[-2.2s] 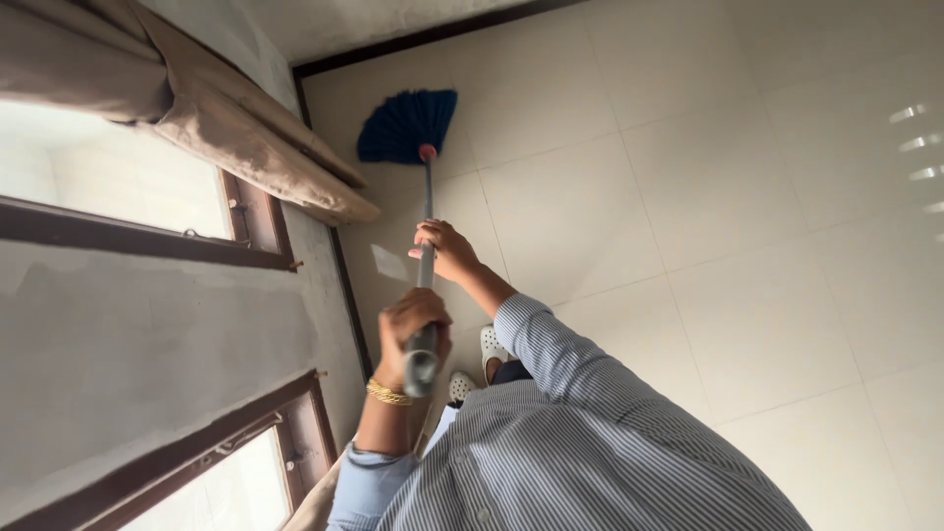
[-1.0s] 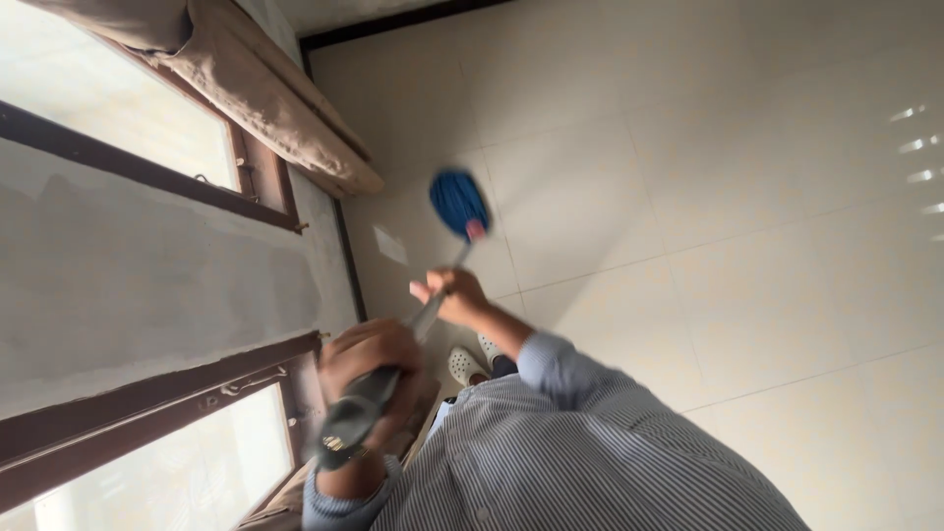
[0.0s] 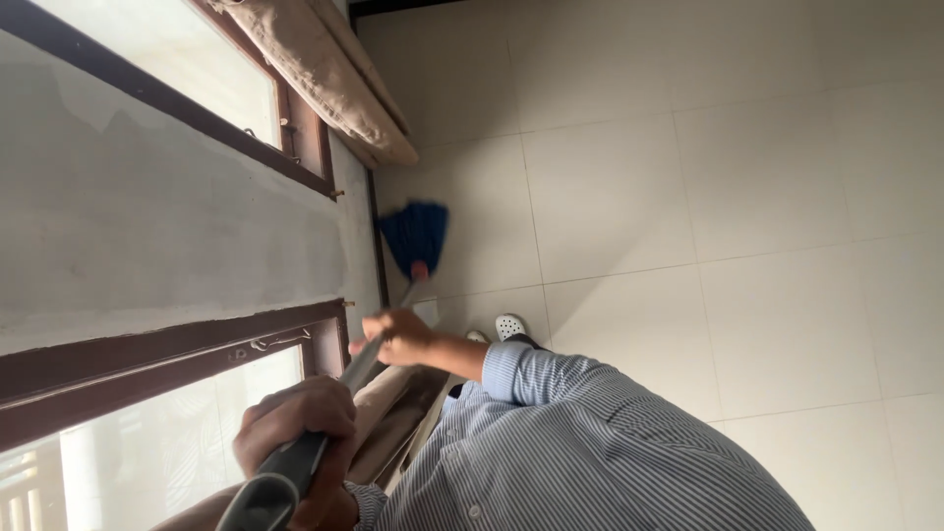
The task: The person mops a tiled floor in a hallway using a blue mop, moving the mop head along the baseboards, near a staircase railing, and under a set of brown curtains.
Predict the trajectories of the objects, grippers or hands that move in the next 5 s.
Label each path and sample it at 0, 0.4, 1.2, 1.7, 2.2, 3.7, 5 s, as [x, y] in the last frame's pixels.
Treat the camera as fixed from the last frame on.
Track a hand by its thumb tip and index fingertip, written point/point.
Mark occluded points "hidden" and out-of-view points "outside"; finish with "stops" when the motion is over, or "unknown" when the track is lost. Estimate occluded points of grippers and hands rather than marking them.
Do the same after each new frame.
blue mop with gray handle: [369, 351] [450, 300] [616, 258] [610, 195] [675, 176] [649, 195] [679, 161]
left hand: [351, 433]/[338, 428] [450, 376]/[428, 366] [665, 244]/[671, 238] [680, 227]/[678, 217] [711, 297]/[658, 299] [757, 236]/[757, 234] [788, 174]/[784, 176]
right hand: [354, 349]/[381, 343] [421, 287]/[451, 298] [564, 265]/[567, 267] [555, 186]/[568, 196] [586, 178]/[603, 172] [577, 189]/[588, 195] [601, 160]/[612, 164]

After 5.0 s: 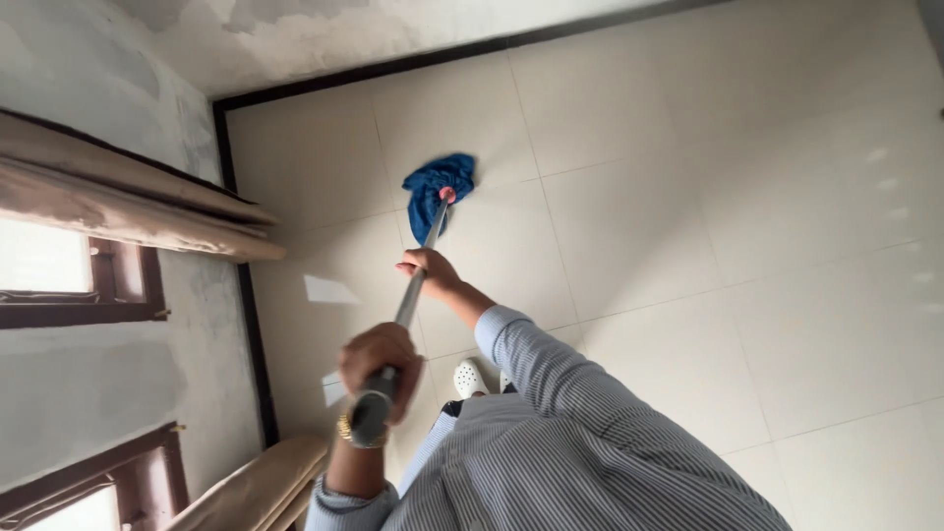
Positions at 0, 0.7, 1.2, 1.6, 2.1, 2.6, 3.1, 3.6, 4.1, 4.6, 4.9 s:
blue mop with gray handle: [415, 286] [414, 289] [462, 336] [507, 263] [589, 300] [579, 248] [590, 300] [577, 243] [520, 322] [485, 291] [456, 326]
left hand: [412, 349]/[395, 358] [398, 354]/[385, 358] [423, 318]/[415, 325] [545, 326]/[531, 326] [633, 273]/[631, 282] [671, 302]/[658, 302] [637, 276]/[632, 281] [658, 300]/[648, 297] [549, 330]/[545, 342] [513, 360]/[505, 362] [469, 413]/[460, 416]
right hand: [393, 262]/[407, 264] [402, 270]/[416, 272] [462, 333]/[468, 340] [472, 240]/[487, 247] [546, 306]/[554, 311] [522, 232]/[534, 238] [548, 308]/[547, 311] [521, 230]/[536, 239] [484, 323]/[494, 326] [455, 264]/[469, 270] [435, 310]/[440, 308]

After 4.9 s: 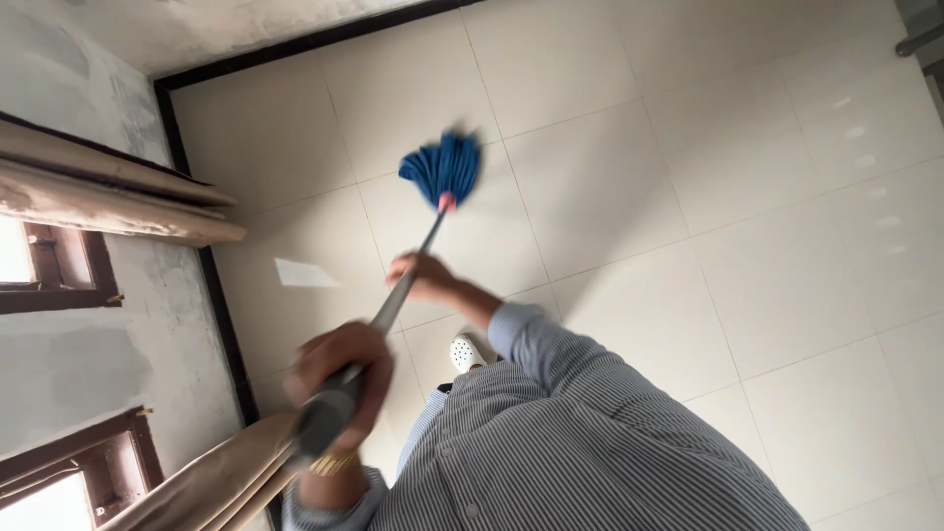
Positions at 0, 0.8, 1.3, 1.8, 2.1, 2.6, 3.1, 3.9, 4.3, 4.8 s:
blue mop with gray handle: [400, 291] [557, 279] [710, 240] [656, 254] [695, 232] [651, 204] [731, 169] [796, 144] [754, 100] [702, 192]
left hand: [389, 359]/[376, 360] [610, 338]/[562, 322] [748, 270]/[746, 262] [845, 276]/[814, 256] [797, 254]/[784, 236] [750, 207]/[756, 175] [912, 154]/[906, 127] outside [885, 119]/[888, 104] [830, 127]/[825, 117]
right hand: [391, 284]/[397, 282] [514, 264]/[523, 275] [666, 225]/[671, 232] [561, 271]/[569, 277] [629, 240]/[629, 236] [576, 220]/[578, 223] [634, 190]/[633, 200] [690, 198]/[685, 186] [671, 121]/[669, 118] [634, 239]/[618, 239]

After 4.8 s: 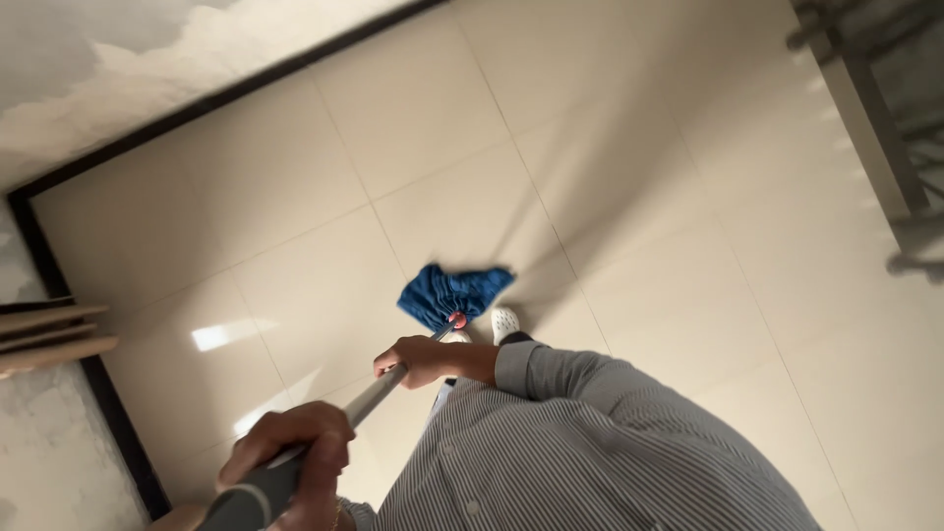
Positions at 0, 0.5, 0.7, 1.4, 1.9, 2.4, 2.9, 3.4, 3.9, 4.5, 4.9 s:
blue mop with gray handle: [388, 381] [362, 320] [405, 300] [345, 407] [455, 320] [430, 358] [601, 321] [695, 255] [632, 275] [812, 201] [787, 188]
left hand: [340, 435]/[324, 432] [356, 422]/[337, 418] [383, 406]/[361, 401] outside/[347, 526] [420, 438]/[413, 420] [429, 483]/[429, 455] [690, 430]/[667, 398] [740, 306]/[739, 302] [757, 317]/[745, 303] [871, 237]/[873, 229] outside
right hand: [401, 377]/[383, 380] [360, 297]/[357, 293] [401, 274]/[401, 271] [356, 391]/[338, 388] [451, 293]/[457, 295] [420, 343]/[406, 336] [545, 305]/[545, 302] [651, 237]/[654, 233] [560, 277]/[551, 267] [752, 192]/[762, 180] [684, 208]/[674, 207]

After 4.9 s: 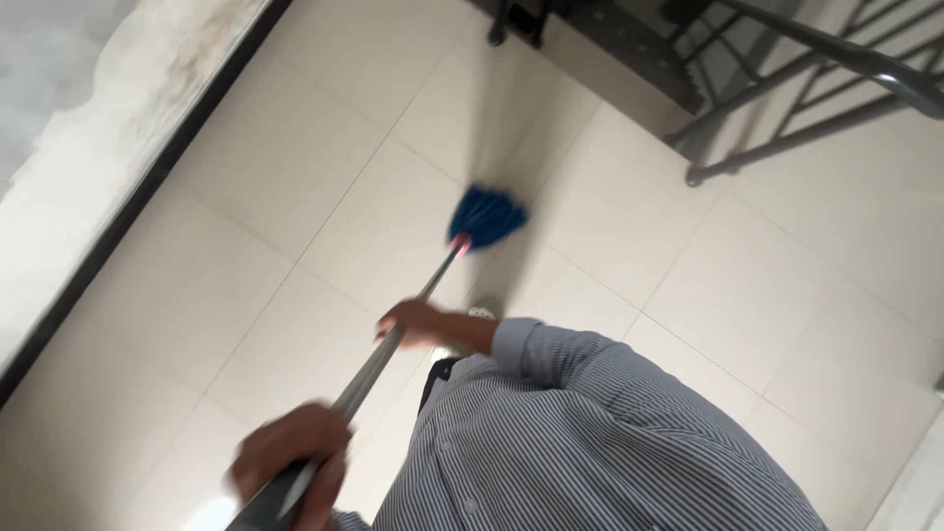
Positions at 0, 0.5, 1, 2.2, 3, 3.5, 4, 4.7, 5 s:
blue mop with gray handle: [386, 345] [344, 386] [331, 357] [465, 348] [619, 365] [583, 355] outside [539, 457] outside
left hand: [341, 451]/[325, 436] [328, 491]/[305, 495] [300, 491]/[292, 490] [424, 397]/[418, 401] [709, 480]/[680, 458] [623, 479]/[612, 472] outside outside outside
right hand: [380, 343]/[381, 338] [350, 369]/[349, 369] [348, 334]/[347, 330] [453, 330]/[453, 324] [570, 336]/[568, 326] [561, 314]/[559, 300] outside [518, 402]/[522, 385] [500, 483]/[508, 479]

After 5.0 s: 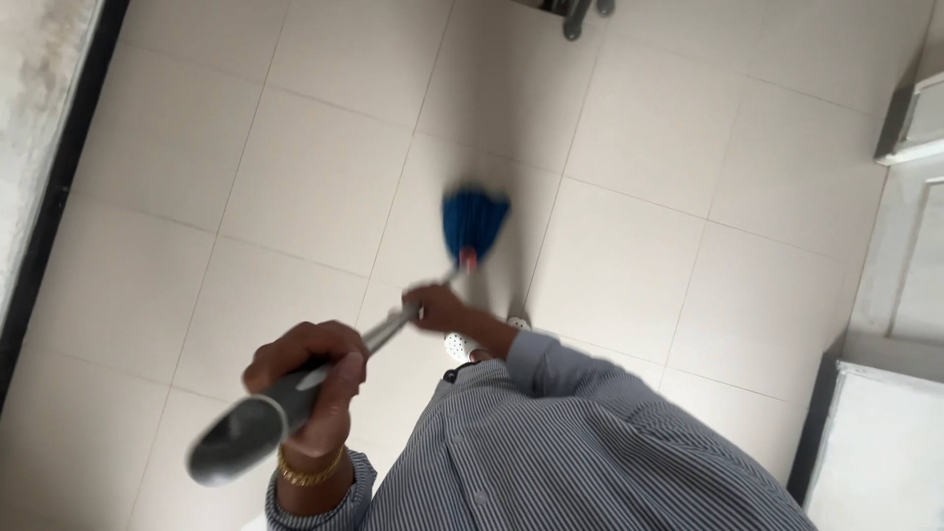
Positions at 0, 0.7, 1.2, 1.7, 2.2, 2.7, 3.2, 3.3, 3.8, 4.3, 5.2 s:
blue mop with gray handle: [397, 320] [483, 267] [482, 325] [459, 320] [437, 337] [435, 367] [460, 398] [479, 376] [552, 361] [610, 412] [607, 380]
left hand: [352, 353]/[350, 355] [493, 352]/[487, 348] [518, 430]/[506, 428] [468, 426]/[457, 424] [416, 452]/[414, 449] [406, 481]/[401, 477] [422, 514]/[417, 502] [450, 503]/[444, 491] [572, 446]/[575, 444] outside [693, 412]/[687, 425]
right hand: [404, 319]/[411, 313] [456, 249]/[473, 251] [444, 308]/[463, 314] [431, 300]/[452, 305] [418, 305]/[439, 312] [416, 329]/[436, 329] [443, 357]/[460, 372] [462, 329]/[477, 336] [519, 322]/[539, 326] [546, 359]/[568, 375] [559, 355]/[561, 353]

